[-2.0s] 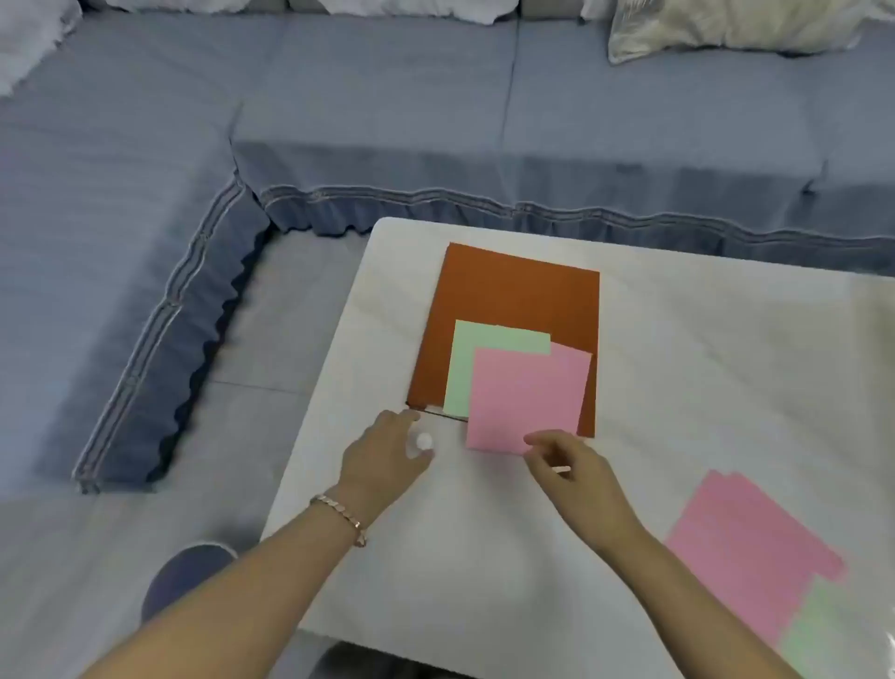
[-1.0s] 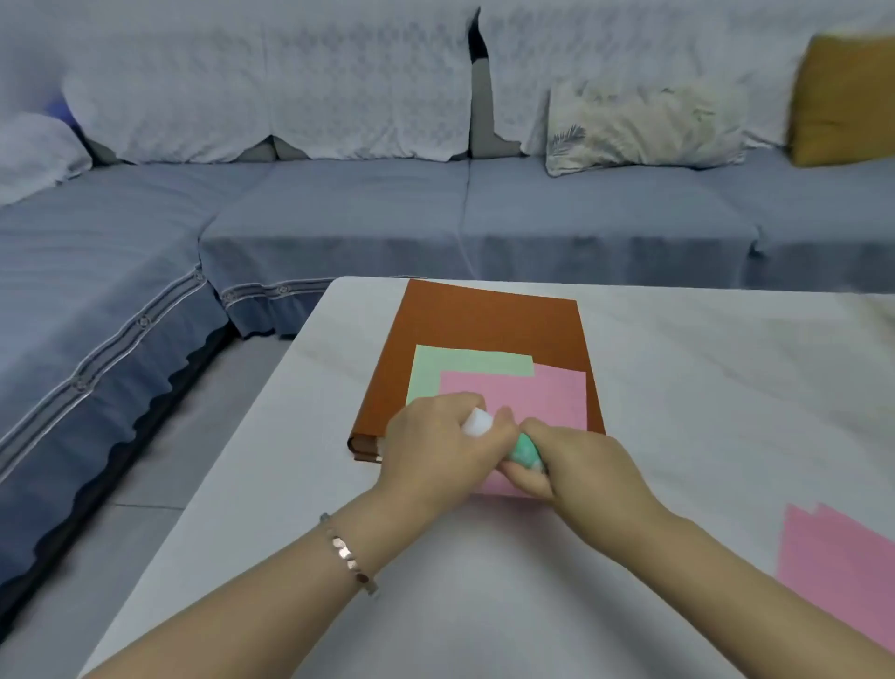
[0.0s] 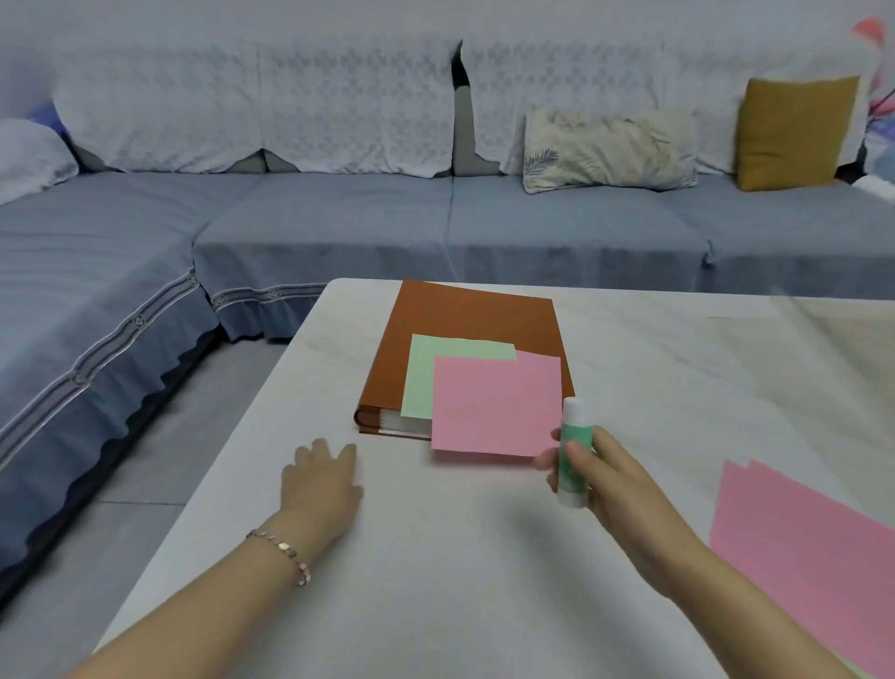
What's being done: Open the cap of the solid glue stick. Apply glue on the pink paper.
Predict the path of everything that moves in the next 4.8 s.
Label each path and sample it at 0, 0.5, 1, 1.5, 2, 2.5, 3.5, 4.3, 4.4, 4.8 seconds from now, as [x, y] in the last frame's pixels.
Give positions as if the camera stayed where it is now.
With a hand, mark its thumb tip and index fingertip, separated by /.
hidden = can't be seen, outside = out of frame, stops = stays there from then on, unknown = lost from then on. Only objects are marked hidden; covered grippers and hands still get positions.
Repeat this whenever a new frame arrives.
green and white glue stick: [575, 452] [559, 402] [525, 450] [519, 463] [542, 451] [549, 454] [542, 468] [548, 467] [551, 468] [558, 463]
white glue stick cap: [362, 446] [345, 480] stops
left hand: [359, 471]/[352, 441] [531, 413]/[526, 401] [484, 423]/[520, 465] [502, 440]/[506, 492] [495, 442]/[530, 473] [499, 442]/[532, 471] [488, 452]/[528, 493] [538, 505]/[514, 482] [521, 468]/[531, 490] [528, 475]/[525, 461]
right hand: [559, 435]/[539, 436] [555, 402]/[537, 402] [494, 463]/[509, 438] [497, 473]/[504, 462] [520, 452]/[529, 450] [525, 459]/[537, 444] [520, 478]/[529, 469] [527, 470]/[534, 467] [529, 470]/[535, 468] [538, 464]/[536, 461]

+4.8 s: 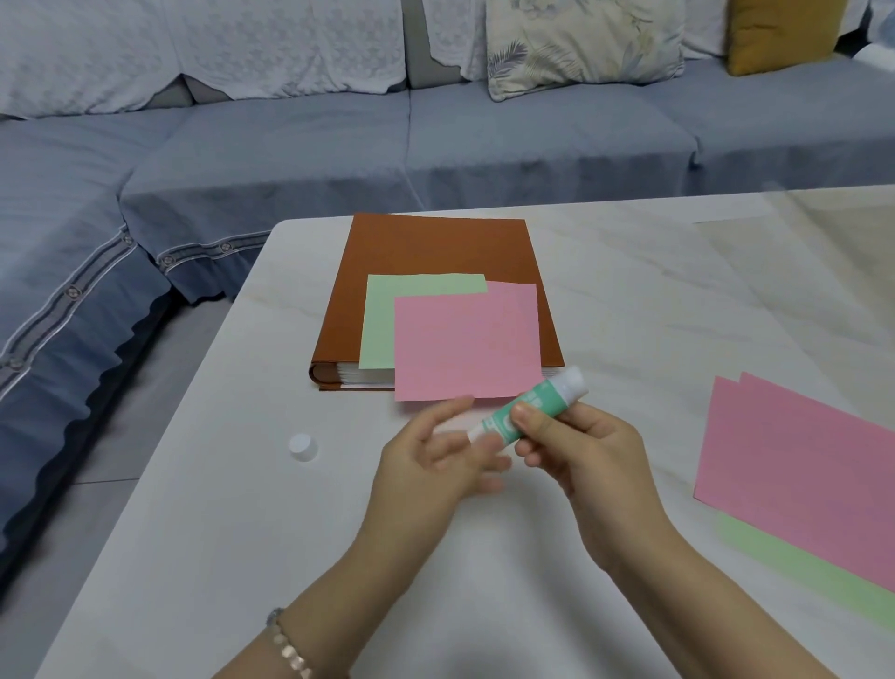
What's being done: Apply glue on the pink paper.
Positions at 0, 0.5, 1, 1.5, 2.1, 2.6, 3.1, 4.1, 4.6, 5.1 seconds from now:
green and white glue stick: [529, 409] [530, 412] [544, 406] [589, 429] [624, 416] [637, 471] [599, 464] [551, 434] [620, 420] [551, 454]
pink square paper: [467, 346] [467, 346] [467, 346] [466, 346] [534, 514] [499, 549] [528, 543] [524, 537] stops
left hand: [495, 426]/[491, 410] [492, 425]/[502, 416] [502, 437]/[499, 402] [411, 373]/[396, 386] [432, 469]/[423, 473] [537, 536]/[515, 462] [555, 533]/[524, 501] [533, 525]/[502, 461] stops
right hand: [506, 412]/[502, 410] [507, 413]/[503, 412] [518, 400]/[516, 404] [560, 433]/[592, 434] [609, 413]/[606, 431] [615, 475]/[620, 455] [576, 471]/[580, 458] [521, 446]/[531, 440] [582, 431]/[592, 430] [524, 467]/[534, 465]

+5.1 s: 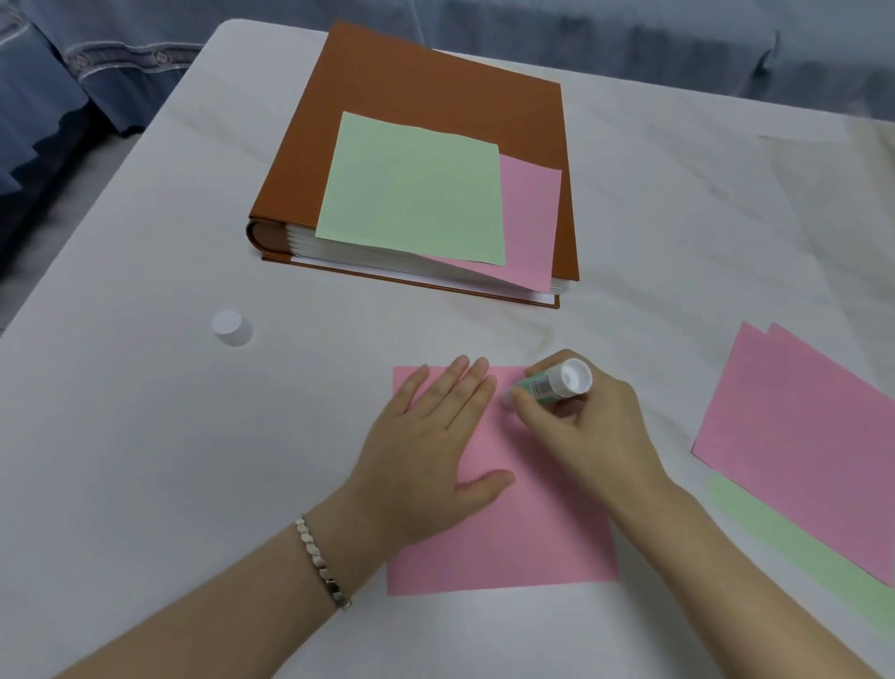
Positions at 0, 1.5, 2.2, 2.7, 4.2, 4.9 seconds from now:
green and white glue stick: [548, 385] [548, 408] [612, 409] [560, 429] [598, 419] [656, 394]
left hand: [507, 463]/[482, 381] [511, 468]/[483, 382] [516, 462]/[501, 360] [535, 482]/[485, 385] [534, 498]/[494, 366] [517, 498]/[501, 350]
right hand: [511, 394]/[525, 394] [510, 415]/[521, 415] [562, 407]/[579, 398] [520, 439]/[526, 430] [557, 429]/[560, 422] [608, 396]/[622, 394]

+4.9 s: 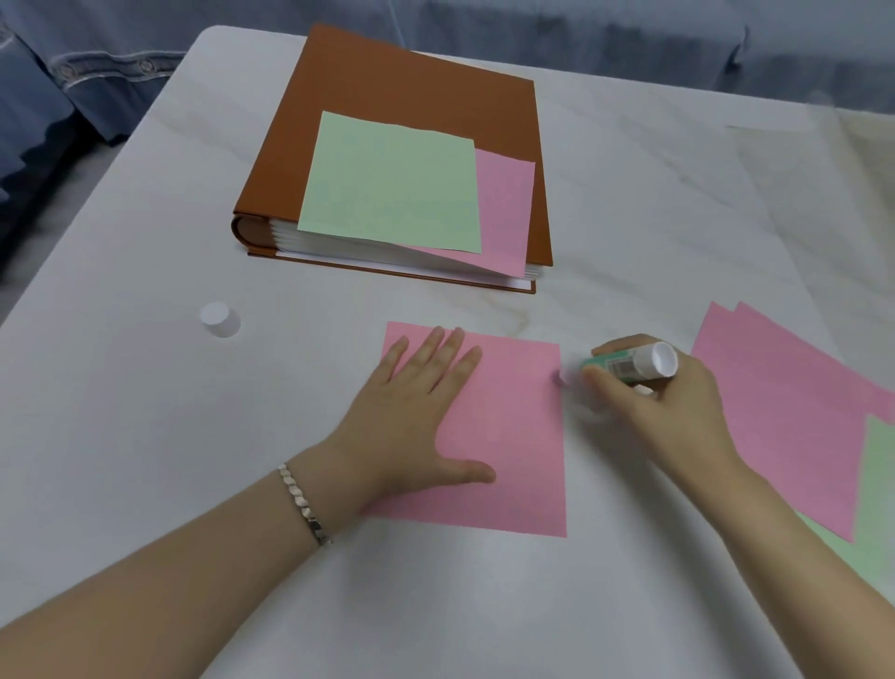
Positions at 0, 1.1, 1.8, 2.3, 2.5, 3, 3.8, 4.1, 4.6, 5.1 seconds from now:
green and white glue stick: [622, 365] [597, 374] [612, 362] [529, 378] [531, 399] [556, 424] [575, 425] [559, 383] [587, 468] [601, 410]
pink square paper: [468, 426] [468, 426] [468, 426] [468, 393] stops
left hand: [494, 468]/[477, 331] [514, 471]/[457, 390] [508, 468]/[475, 362] [466, 426]/[466, 371] stops
right hand: [579, 370]/[591, 367] [550, 378]/[559, 375] [567, 362]/[579, 357] [492, 385]/[500, 382] [494, 407]/[499, 400] [509, 433]/[518, 434] [531, 434]/[534, 433] [522, 388]/[526, 384] [552, 484]/[543, 473] [559, 412]/[564, 410]

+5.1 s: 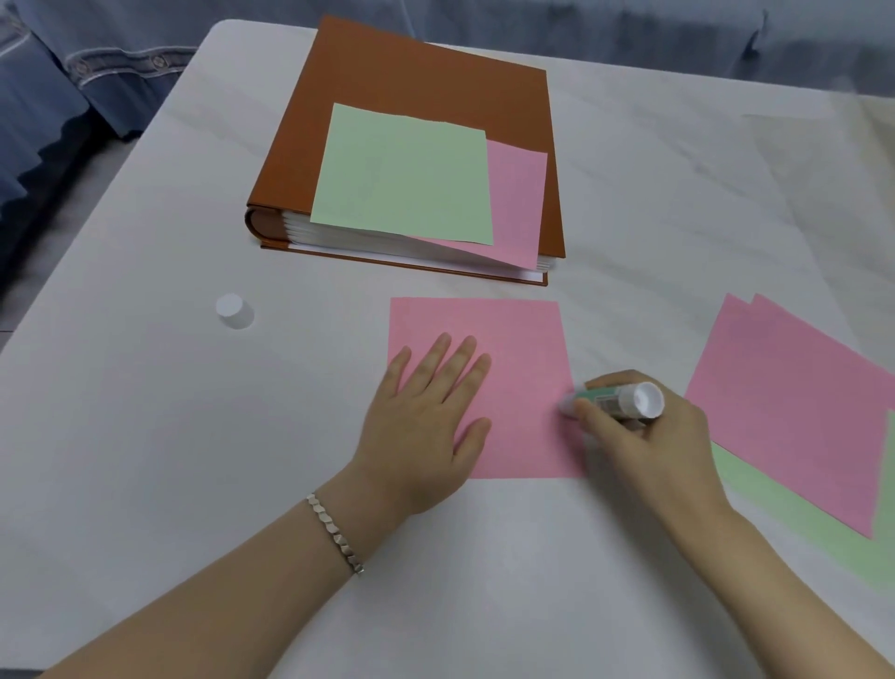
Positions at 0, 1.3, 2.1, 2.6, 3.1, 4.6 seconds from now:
green and white glue stick: [614, 402] [597, 466] [634, 435] [636, 437] [604, 430] [547, 339]
pink square paper: [480, 385] [480, 385] [466, 393] [453, 364] [554, 412] [524, 435]
left hand: [480, 412]/[476, 361] [479, 414]/[472, 369] [407, 346]/[387, 286] [372, 317]/[364, 340] [447, 417]/[456, 439] [435, 405]/[435, 383]
right hand: [571, 404]/[576, 402] [555, 471]/[557, 468] [584, 429]/[592, 402] [607, 447]/[586, 404] [587, 462]/[563, 393] [514, 338]/[522, 344]

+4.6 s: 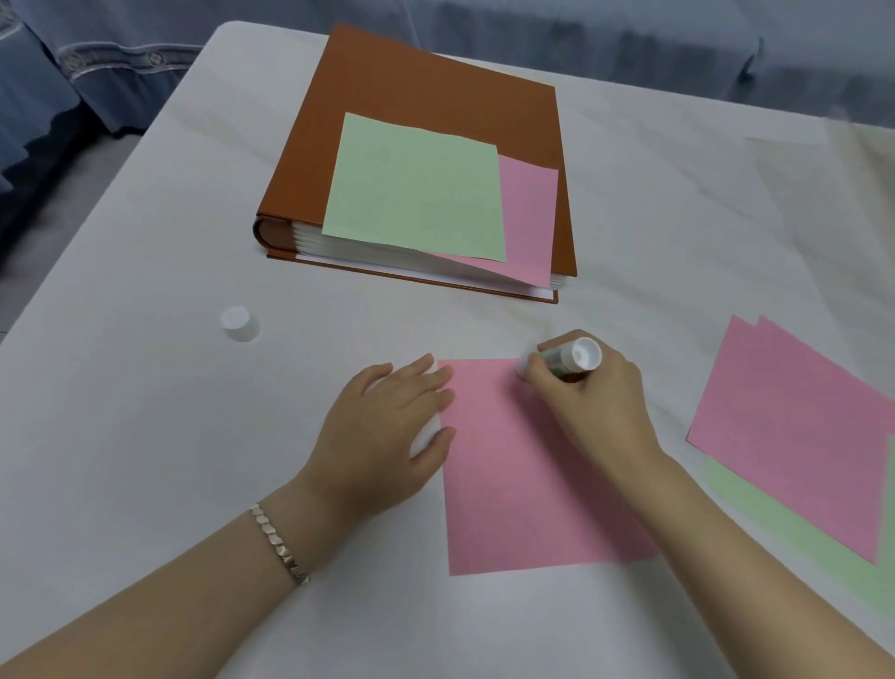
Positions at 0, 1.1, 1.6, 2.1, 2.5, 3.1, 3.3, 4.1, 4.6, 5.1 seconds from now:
green and white glue stick: [562, 360] [535, 352] [625, 360] [555, 375] [632, 373] [594, 396] [635, 397] [638, 409] [551, 405] [553, 407]
left hand: [448, 425]/[445, 401] [447, 423]/[446, 397] [447, 424]/[446, 398] [448, 426]/[446, 398] [449, 425]/[446, 398] [447, 426]/[445, 398] [449, 426]/[446, 398] [448, 425]/[444, 397] [441, 411]/[440, 377] [439, 444]/[429, 411]
right hand: [528, 358]/[536, 364] [503, 360]/[513, 356] [583, 367]/[590, 367] [524, 384]/[535, 390] [587, 382]/[597, 383] [557, 405]/[566, 409] [591, 405]/[597, 407] [592, 418]/[598, 420] [514, 413]/[527, 418] [519, 416]/[531, 422]

